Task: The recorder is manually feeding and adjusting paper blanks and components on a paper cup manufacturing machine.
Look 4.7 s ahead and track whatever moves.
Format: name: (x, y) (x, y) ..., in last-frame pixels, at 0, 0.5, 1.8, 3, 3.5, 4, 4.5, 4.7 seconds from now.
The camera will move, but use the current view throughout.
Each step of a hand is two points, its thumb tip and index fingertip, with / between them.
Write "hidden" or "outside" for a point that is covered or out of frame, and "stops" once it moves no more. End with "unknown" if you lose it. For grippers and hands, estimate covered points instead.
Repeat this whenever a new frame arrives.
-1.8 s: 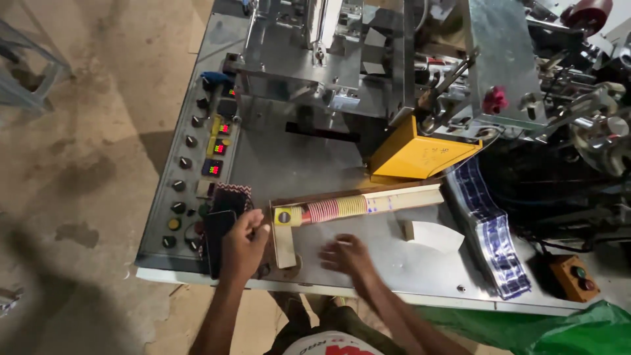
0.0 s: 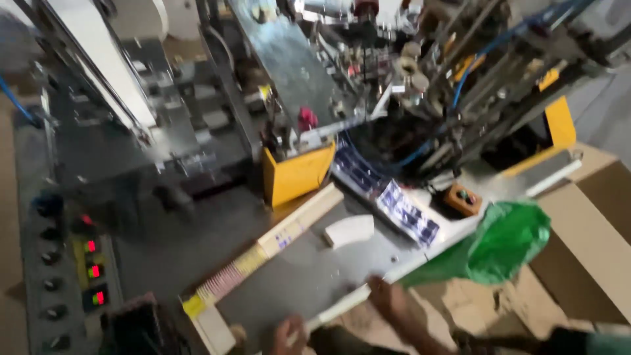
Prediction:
stack of white curved paper blanks: (350, 231) (356, 238) (368, 231) (347, 237) (349, 237) (362, 238) stops
right hand: (369, 281)/(371, 280) (370, 241)/(371, 231) (358, 238)/(353, 220) (351, 250)/(346, 218) (351, 245)/(346, 222) (362, 254)/(356, 232) (352, 290)/(344, 279) (313, 287)/(304, 273)

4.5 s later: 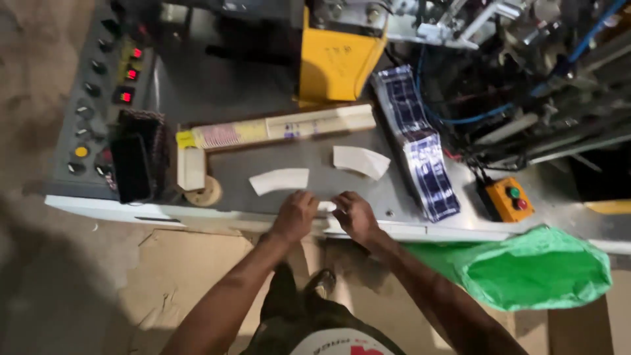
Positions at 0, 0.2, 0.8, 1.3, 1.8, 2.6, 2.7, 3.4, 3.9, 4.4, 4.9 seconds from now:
left hand: (310, 210)/(313, 201) (276, 191)/(279, 176) (342, 162)/(349, 151) (339, 155)/(343, 150) (318, 221)/(322, 207) (298, 198)/(291, 164) (330, 205)/(327, 175) (327, 221)/(332, 203) (345, 164)/(350, 155) (347, 157)/(348, 155) (333, 215)/(337, 202)
right hand: (332, 210)/(331, 198) (299, 189)/(297, 172) (360, 181)/(367, 153) (358, 173)/(363, 152) (339, 228)/(339, 206) (317, 196)/(317, 182) (345, 196)/(351, 178) (350, 230)/(347, 209) (365, 176)/(367, 155) (360, 176)/(365, 157) (354, 222)/(352, 202)

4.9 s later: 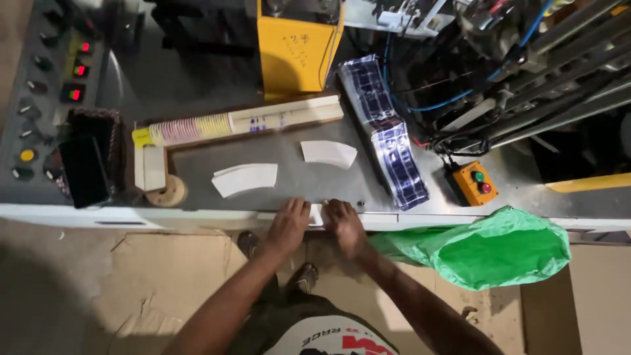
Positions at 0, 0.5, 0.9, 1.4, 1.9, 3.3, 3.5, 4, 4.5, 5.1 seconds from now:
stack of white curved paper blanks: (328, 153) (328, 153) (328, 153) (330, 154) (324, 155) (318, 163) (321, 172) (309, 215) (287, 207) (249, 173)
left hand: (306, 216)/(309, 202) (242, 196)/(246, 176) (256, 188)/(245, 155) (319, 155)/(319, 152) (312, 187)/(312, 176) (310, 182)/(307, 149) (311, 174)/(313, 167) (300, 217)/(301, 203) (275, 213)/(277, 204) (236, 189)/(231, 164)
right hand: (327, 222)/(325, 201) (269, 193)/(265, 176) (269, 190)/(262, 158) (332, 170)/(340, 148) (333, 194)/(335, 171) (322, 175)/(329, 151) (327, 189)/(331, 165) (320, 226)/(319, 203) (300, 211)/(298, 199) (252, 172)/(283, 161)

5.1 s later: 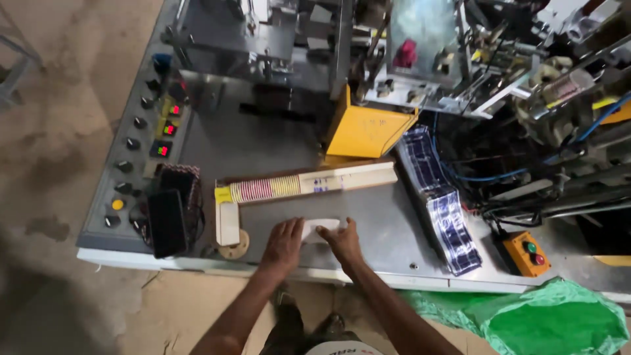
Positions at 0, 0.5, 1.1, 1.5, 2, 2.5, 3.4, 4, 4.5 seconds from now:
stack of white curved paper blanks: (318, 230) (318, 234) (310, 240) (333, 255) (350, 245) (342, 255) (325, 292) (336, 189) outside
left hand: (303, 243)/(300, 219) (304, 257)/(298, 222) (305, 259)/(295, 226) (329, 269)/(314, 241) (362, 259)/(334, 220) (346, 269)/(323, 241) (305, 294)/(304, 283) (385, 285)/(334, 231) outside/(263, 328)
right hand: (320, 228)/(345, 216) (334, 241)/(340, 205) (321, 258)/(313, 216) (343, 264)/(337, 233) (346, 257)/(341, 231) (351, 264)/(339, 239) (339, 292)/(321, 271) (353, 207)/(355, 184) outside

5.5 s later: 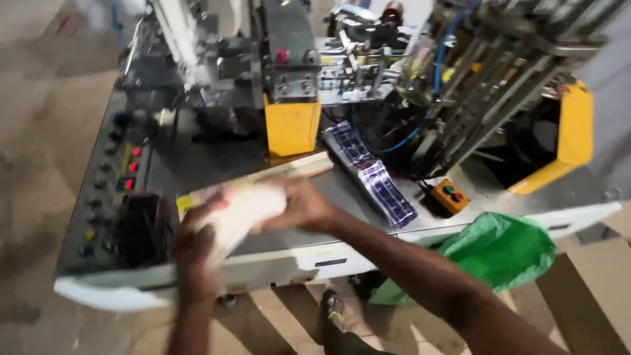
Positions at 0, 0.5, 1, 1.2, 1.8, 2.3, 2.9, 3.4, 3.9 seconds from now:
stack of white curved paper blanks: (240, 212) (291, 182) (228, 154) (298, 177) (242, 158) (282, 217) (286, 208) (296, 207) (247, 144)
left hand: (228, 225)/(232, 198) (290, 203)/(264, 157) (256, 166)/(237, 164) (290, 191)/(289, 172) (252, 171)/(239, 169) (279, 232)/(267, 208) (288, 218)/(270, 185) (302, 216)/(282, 188) (246, 170)/(217, 162)
right hand: (265, 231)/(255, 196) (308, 192)/(294, 159) (281, 184)/(268, 168) (260, 139)/(240, 161) (266, 234)/(264, 207) (286, 231)/(281, 205) (294, 223)/(288, 205) (305, 223)/(294, 206) (261, 154)/(250, 151)

